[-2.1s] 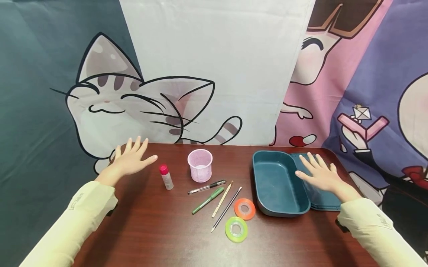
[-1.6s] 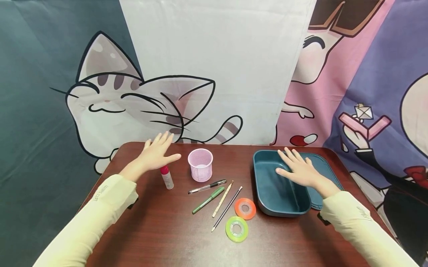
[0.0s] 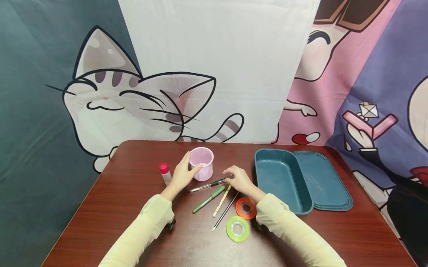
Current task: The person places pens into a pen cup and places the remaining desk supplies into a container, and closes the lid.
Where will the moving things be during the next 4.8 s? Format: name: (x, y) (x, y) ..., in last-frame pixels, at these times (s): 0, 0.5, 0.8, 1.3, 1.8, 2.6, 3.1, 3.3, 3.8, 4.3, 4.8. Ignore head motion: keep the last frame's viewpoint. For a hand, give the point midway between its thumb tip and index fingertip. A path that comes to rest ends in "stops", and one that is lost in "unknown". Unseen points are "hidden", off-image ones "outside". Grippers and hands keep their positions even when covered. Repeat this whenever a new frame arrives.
clear pen with black grip: (208, 185) (207, 186) (207, 185) (207, 184) (208, 182) (221, 171) (219, 154) (215, 152) (208, 154) (207, 158) (205, 163)
right hand: (224, 178) (219, 181) (220, 183) (220, 183) (222, 178) (235, 164) (235, 147) (230, 145) (218, 146) (212, 149) (208, 152)

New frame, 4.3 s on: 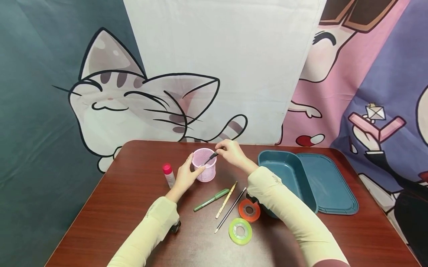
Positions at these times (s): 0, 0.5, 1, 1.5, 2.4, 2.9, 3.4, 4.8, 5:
green pen: (211, 200) (211, 200) (211, 200) (211, 200) (211, 200) (211, 200) (211, 200) (212, 195) (215, 190)
right hand: (216, 151) (212, 153) (214, 150) (217, 157) (216, 181) (218, 191) (220, 197) (222, 190) (226, 186)

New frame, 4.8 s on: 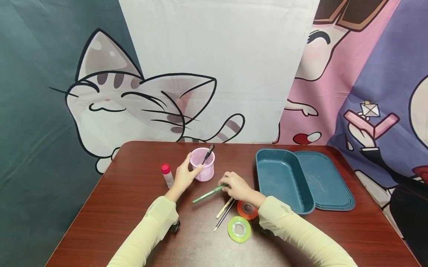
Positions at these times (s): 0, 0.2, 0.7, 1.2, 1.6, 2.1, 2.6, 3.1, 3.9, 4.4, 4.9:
green pen: (210, 194) (213, 188) (217, 173) (217, 158) (215, 153) (212, 150) (209, 154) (207, 158) stops
right hand: (220, 189) (224, 185) (229, 171) (229, 157) (224, 149) (218, 145) (214, 147) (210, 152) (208, 153) (215, 150) (221, 155)

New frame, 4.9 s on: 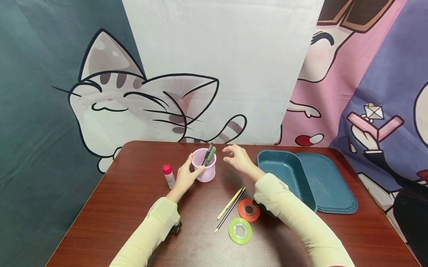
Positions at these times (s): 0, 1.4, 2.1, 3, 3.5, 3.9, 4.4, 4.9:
yellow pencil: (230, 202) (230, 202) (230, 203) (225, 202) (218, 202) (215, 199) (214, 196) (218, 178)
dark blue pencil: (230, 210) (230, 210) (230, 210) (224, 208) (219, 206) stops
right hand: (223, 156) (228, 187) (234, 195) (232, 196) (231, 195) (231, 197) (230, 193) (235, 177)

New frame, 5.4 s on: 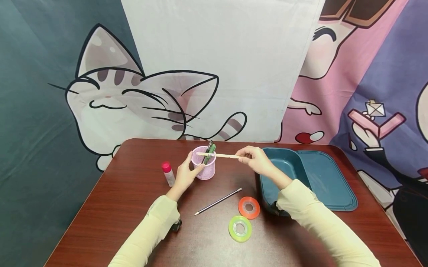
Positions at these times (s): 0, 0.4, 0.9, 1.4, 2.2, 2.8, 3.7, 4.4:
yellow pencil: (219, 155) (218, 147) (215, 148) (215, 152) (213, 156) stops
right hand: (238, 159) (236, 150) (229, 143) (225, 141) (217, 147) (214, 151) (222, 159) (226, 174)

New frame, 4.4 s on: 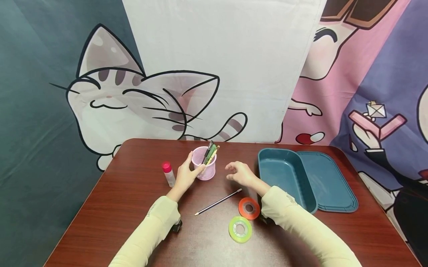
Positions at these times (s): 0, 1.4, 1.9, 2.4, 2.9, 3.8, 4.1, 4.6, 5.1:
dark blue pencil: (218, 202) (218, 202) (217, 203) (214, 202) (215, 190) (222, 168) (224, 159) (225, 155) (219, 148)
right hand: (226, 175) (233, 195) (234, 198) (233, 199) (236, 188) (244, 168) (244, 159) (242, 148) (234, 142)

